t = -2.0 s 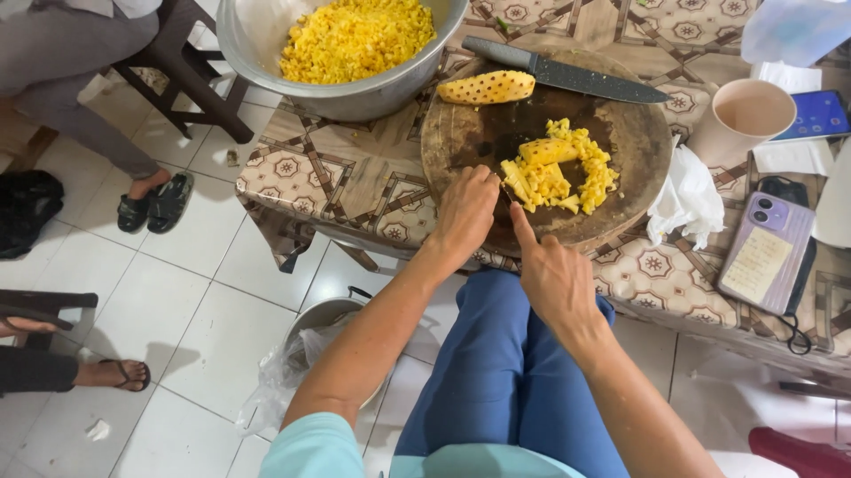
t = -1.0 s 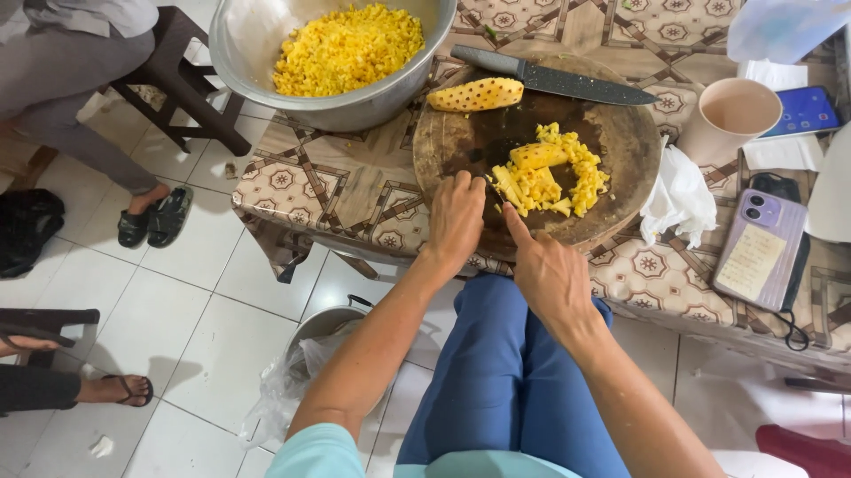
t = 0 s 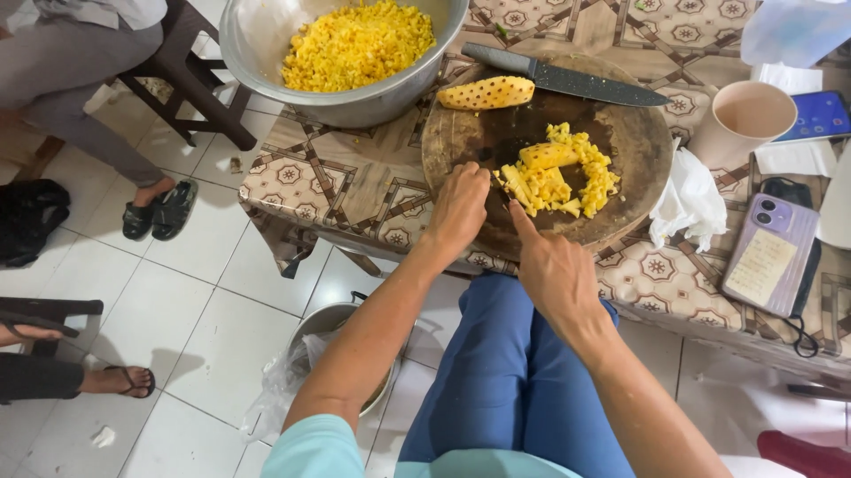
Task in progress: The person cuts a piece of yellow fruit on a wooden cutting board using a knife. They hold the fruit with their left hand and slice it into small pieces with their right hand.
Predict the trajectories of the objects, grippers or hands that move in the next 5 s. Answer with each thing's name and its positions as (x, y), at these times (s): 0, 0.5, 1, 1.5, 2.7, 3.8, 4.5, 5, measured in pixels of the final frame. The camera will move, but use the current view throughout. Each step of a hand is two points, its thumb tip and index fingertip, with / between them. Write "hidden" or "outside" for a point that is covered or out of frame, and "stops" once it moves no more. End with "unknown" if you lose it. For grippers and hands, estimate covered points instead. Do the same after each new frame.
small knife: (505, 193) (496, 200) (494, 199) (501, 212) (510, 193) (527, 192) stops
long pineapple strips: (516, 185) (516, 185) (516, 185) (520, 189) (485, 153) (496, 175) (510, 178) (511, 179)
left hand: (471, 206)/(480, 191) (469, 203)/(480, 190) (467, 200)/(480, 192) (504, 178)/(514, 186) (463, 165)/(463, 159) (493, 183)/(495, 181) (507, 190)/(504, 187) (492, 199)/(502, 184)
right hand: (541, 248)/(519, 205) (529, 255)/(506, 214) (524, 259)/(503, 209) (523, 259)/(508, 217) (545, 262)/(526, 221) (559, 246)/(543, 212) (553, 258)/(538, 212) (559, 258)/(539, 203)

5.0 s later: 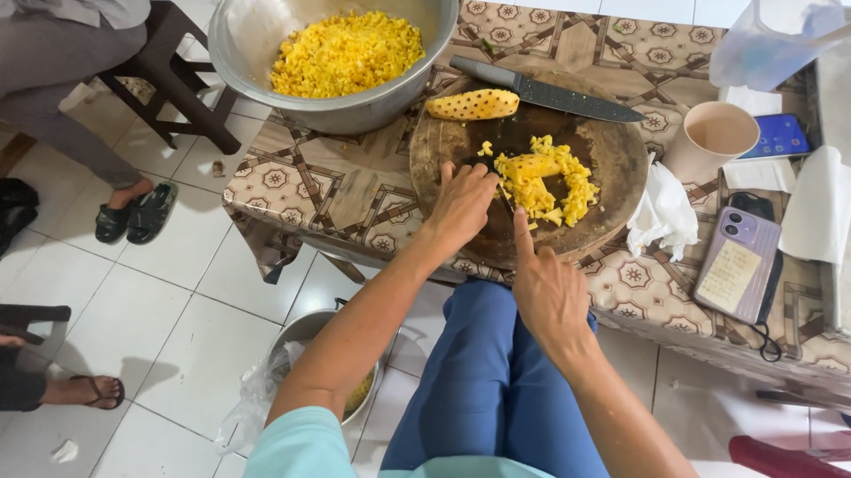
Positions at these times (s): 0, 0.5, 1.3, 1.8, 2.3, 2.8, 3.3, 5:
small knife: (512, 203) (507, 199) (507, 200) (499, 203) (508, 203) (499, 196) (495, 203) (492, 216)
long pineapple strips: (496, 189) (499, 185) (492, 190) (487, 196) (494, 197) (484, 195) (491, 194) (464, 218)
left hand: (478, 208)/(487, 193) (478, 212)/(489, 194) (477, 207)/(483, 195) (472, 211)/(480, 195) (481, 212)/(487, 196) (470, 210)/(476, 196) (477, 213)/(480, 192) outside
right hand: (541, 265)/(523, 211) (531, 261)/(513, 208) (536, 256)/(518, 207) (527, 260)/(511, 210) (529, 251)/(518, 209) (523, 249)/(509, 207) (522, 262)/(503, 213) (507, 261)/(500, 220)

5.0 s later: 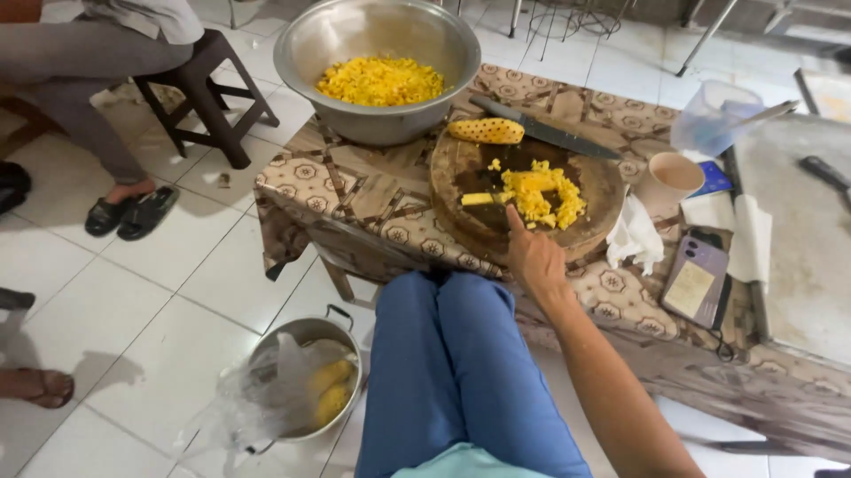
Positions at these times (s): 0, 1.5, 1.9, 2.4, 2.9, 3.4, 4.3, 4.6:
small knife: (503, 199) (517, 193) (508, 194) (513, 192) (514, 192) stops
long pineapple strips: (479, 199) (493, 196) (496, 194) (496, 194) (497, 188) (501, 193) stops
left hand: (292, 458)/(301, 373) (491, 202)/(488, 199) (488, 199)/(490, 194) (485, 201)/(489, 194) (481, 200)/(490, 188) (484, 201)/(494, 193) (493, 214)/(499, 196) (489, 212)/(495, 197)
right hand: (512, 239)/(509, 203) (535, 240)/(527, 206) (530, 245)/(515, 206) (539, 239)/(526, 205) (536, 236)/(525, 201) (542, 233)/(532, 193) (535, 240)/(523, 197) (540, 238)/(528, 200)

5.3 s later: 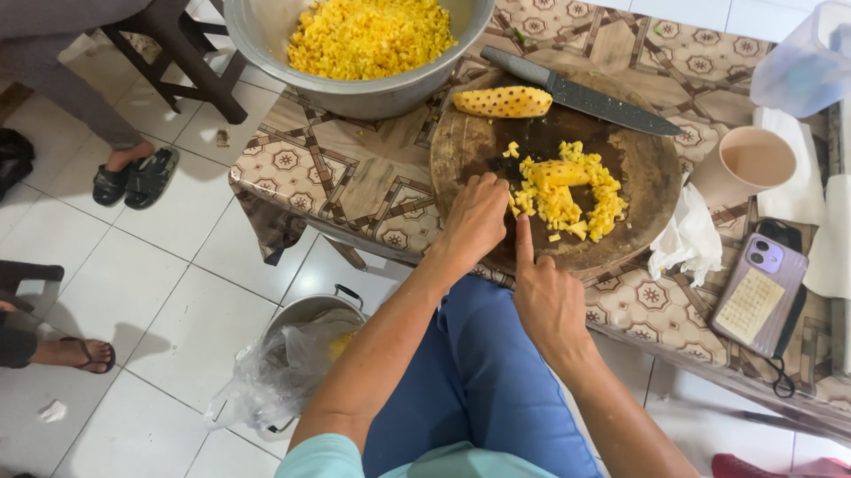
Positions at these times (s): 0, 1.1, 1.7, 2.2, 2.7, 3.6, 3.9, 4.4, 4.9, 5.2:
small knife: (517, 212) (514, 213) (512, 212) (508, 215) (519, 214) (485, 210) (484, 207) (527, 230) (521, 216) (518, 216)
small pineapple piece: hidden hidden hidden hidden hidden hidden (577, 199) (538, 163) (490, 194) (493, 197)
left hand: (491, 217)/(497, 204) (484, 221)/(490, 207) (483, 223)/(486, 208) (486, 222)/(488, 206) (508, 216)/(519, 195) (558, 234)/(565, 224) (553, 227)/(560, 223) (542, 180)/(548, 172) (490, 193)/(494, 183) (491, 198)/(494, 193)
right hand: (538, 269)/(528, 221) (537, 264)/(524, 221) (541, 260)/(528, 218) (535, 260)/(524, 219) (533, 273)/(524, 224) (525, 286)/(513, 248) (529, 284)/(516, 252) (556, 275)/(544, 238) (546, 266)/(541, 228) (543, 267)/(536, 225)

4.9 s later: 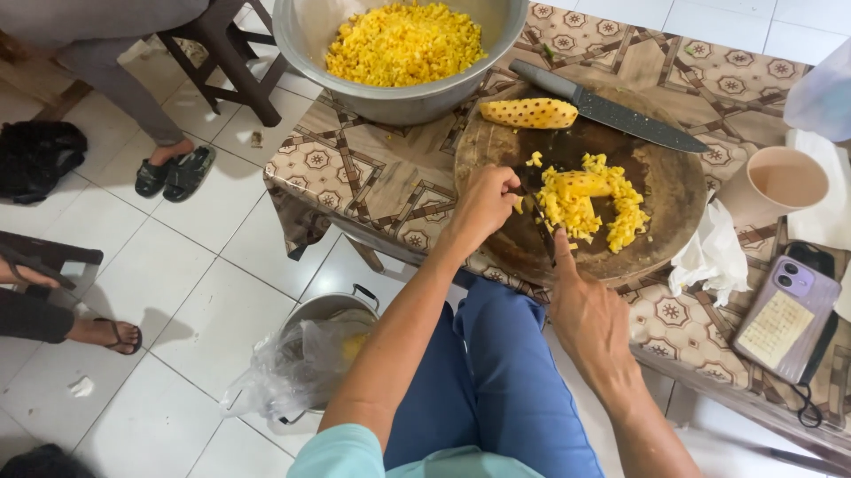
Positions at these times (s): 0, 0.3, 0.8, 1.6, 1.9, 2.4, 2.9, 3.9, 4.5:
small pineapple piece: (515, 202) (517, 205) (520, 210) (522, 208) (524, 208) (538, 217) (536, 216) (522, 209) (527, 206)
left hand: (515, 201)/(519, 191) (515, 206)/(518, 201) (514, 209)/(514, 213) (509, 207)/(511, 218) (514, 213)/(518, 215) (521, 221)/(527, 218) (522, 227)/(524, 217) (507, 222)/(514, 213) (510, 224)/(516, 210)
right hand: (568, 273)/(565, 237) (565, 274)/(559, 233) (568, 277)/(560, 233) (566, 272)/(553, 229) (573, 281)/(569, 243) (566, 295)/(555, 240) (562, 288)/(548, 237) (568, 272)/(554, 235) (566, 279)/(552, 237)

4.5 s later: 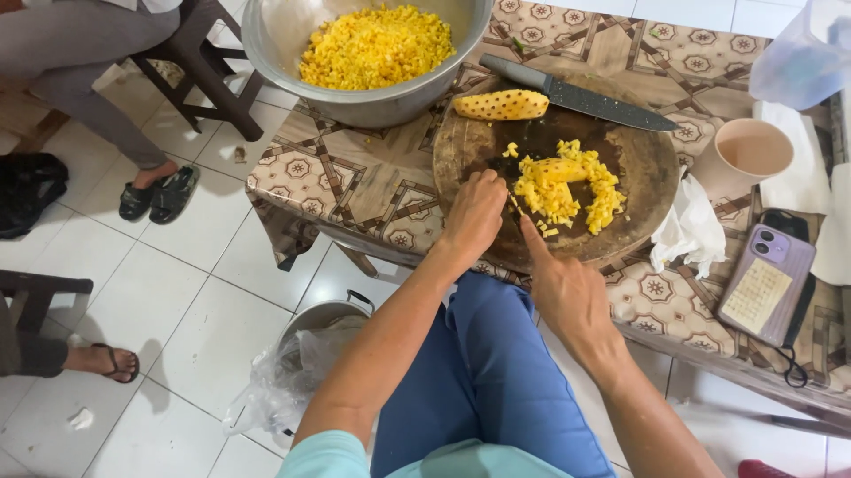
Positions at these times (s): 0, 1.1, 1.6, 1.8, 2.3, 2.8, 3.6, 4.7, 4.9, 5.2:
small knife: (516, 208) (512, 212) (514, 199) (531, 185) (576, 189) (597, 192) (599, 210) (570, 198) (565, 201) (553, 201)
pineapple chunk with brown spots: (558, 171) (574, 169) (575, 145) (560, 127) (514, 157) (491, 163) stops
flat pineapple slice: hidden hidden (569, 192) (569, 192) (569, 192) (566, 194) (568, 193) (528, 196) (530, 201) (541, 207)
small heap of diced pineapple: (568, 193) (568, 193) (568, 193) (568, 193) (568, 193) (568, 193) (586, 193) (590, 182) stops
left hand: (492, 216)/(496, 201) (552, 182)/(562, 169) (569, 153)/(573, 144) (556, 136)/(561, 122) (504, 183)/(518, 166) (555, 205)/(551, 192) (555, 184)/(567, 183) (510, 194)/(516, 185) (510, 207)/(517, 201) (528, 222)/(535, 197)
right hand: (548, 264)/(531, 224) (539, 261)/(524, 218) (545, 261)/(525, 216) (554, 247)/(538, 204) (603, 253)/(592, 209) (617, 258)/(610, 213) (619, 270)/(610, 223) (601, 247)/(590, 215) (596, 263)/(583, 227) (582, 260)/(570, 222)

